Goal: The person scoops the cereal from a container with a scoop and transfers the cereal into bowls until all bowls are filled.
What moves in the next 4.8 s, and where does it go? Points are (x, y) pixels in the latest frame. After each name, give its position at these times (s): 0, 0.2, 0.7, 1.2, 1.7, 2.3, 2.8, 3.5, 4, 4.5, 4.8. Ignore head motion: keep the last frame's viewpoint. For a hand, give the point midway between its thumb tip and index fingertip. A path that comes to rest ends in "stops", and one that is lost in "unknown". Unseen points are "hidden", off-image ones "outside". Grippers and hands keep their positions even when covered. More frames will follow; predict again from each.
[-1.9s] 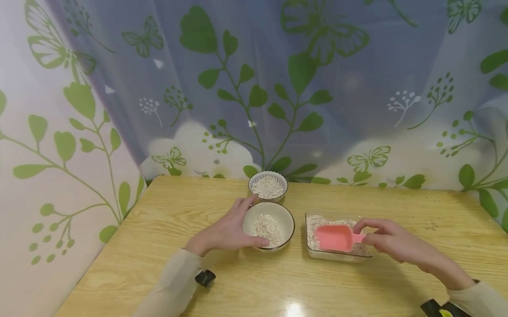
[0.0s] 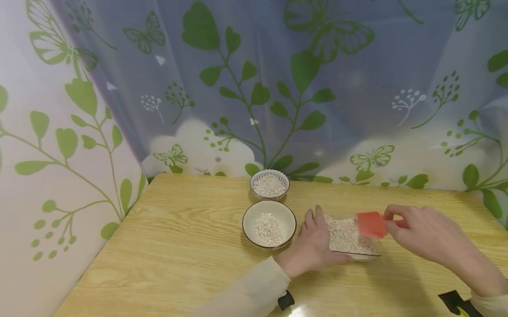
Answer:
pink plastic scoop: (372, 225) (374, 224) (377, 223) (375, 223) (373, 227) (376, 232) (368, 232) (353, 234) (357, 237) (352, 236) (356, 235)
right hand: (376, 220) (377, 218) (381, 220) (375, 216) (375, 219) (375, 220) (369, 221) (361, 228) (366, 229) (361, 230) (369, 229)

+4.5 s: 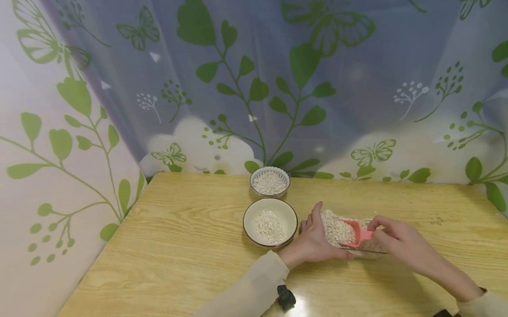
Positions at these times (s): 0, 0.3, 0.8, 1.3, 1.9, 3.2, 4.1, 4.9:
pink plastic scoop: (354, 233) (358, 232) (374, 219) (374, 212) (372, 209) (350, 205) (304, 207) (284, 218)
left hand: (332, 222) (333, 222) (333, 221) (332, 221) (326, 209) (260, 209) (265, 216) (265, 216)
right hand: (364, 227) (371, 226) (390, 221) (390, 218) (390, 218) (370, 210) (323, 209) (300, 219)

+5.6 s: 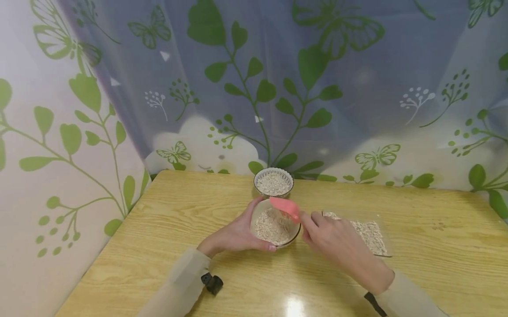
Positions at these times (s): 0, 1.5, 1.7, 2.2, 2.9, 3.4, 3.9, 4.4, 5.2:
pink plastic scoop: (286, 208) (321, 207) (336, 209) (347, 230) (372, 236) (385, 236) (381, 241) (365, 231) (355, 236)
left hand: (269, 216) (267, 205) (273, 205) (296, 206) (344, 221) (340, 223) stops
right hand: (306, 220) (340, 211) (356, 211) (365, 226) (387, 226) (395, 224) (387, 228) (376, 225) (367, 230)

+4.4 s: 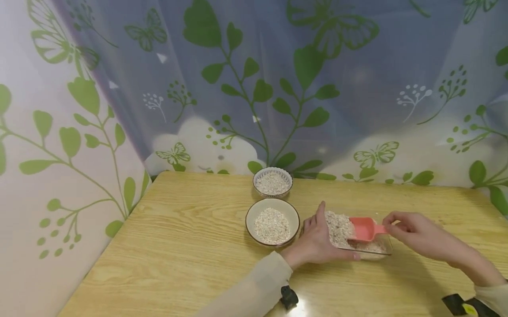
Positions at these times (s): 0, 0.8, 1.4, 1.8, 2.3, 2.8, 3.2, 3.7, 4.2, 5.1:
pink plastic scoop: (364, 229) (354, 234) (354, 232) (360, 228) (372, 216) (376, 213) (374, 215) (372, 215) (362, 214) (340, 208)
right hand: (375, 223) (366, 228) (366, 227) (379, 227) (389, 220) (392, 218) (392, 221) (390, 219) (381, 219) (360, 211)

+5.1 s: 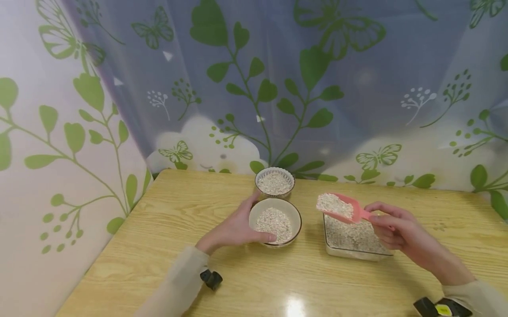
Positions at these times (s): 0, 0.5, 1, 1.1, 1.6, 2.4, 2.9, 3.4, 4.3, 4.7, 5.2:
pink plastic scoop: (342, 209) (316, 206) (292, 213) (291, 212) (287, 209) (288, 207) (296, 210) (323, 211) (350, 236) (360, 237) (377, 232)
left hand: (269, 209) (268, 215) (269, 214) (269, 215) (269, 214) (269, 215) (269, 215) (268, 213) (295, 210) (325, 218) (341, 225)
right hand: (362, 213) (333, 208) (309, 215) (306, 216) (300, 217) (307, 221) (312, 215) (342, 213) (368, 230) (373, 229) (387, 225)

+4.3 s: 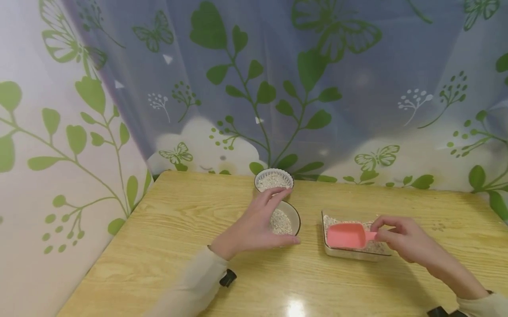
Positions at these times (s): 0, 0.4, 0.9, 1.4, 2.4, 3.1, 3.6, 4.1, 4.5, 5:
pink plastic scoop: (348, 236) (358, 237) (375, 232) (379, 228) (368, 232) (375, 240) (358, 232) (354, 234) (354, 236) (360, 230)
left hand: (294, 211) (323, 218) (339, 225) stops
right hand: (366, 230) (371, 229) (386, 225) (385, 225) (379, 223) (388, 226) (370, 224) (365, 226) (366, 229) (380, 226)

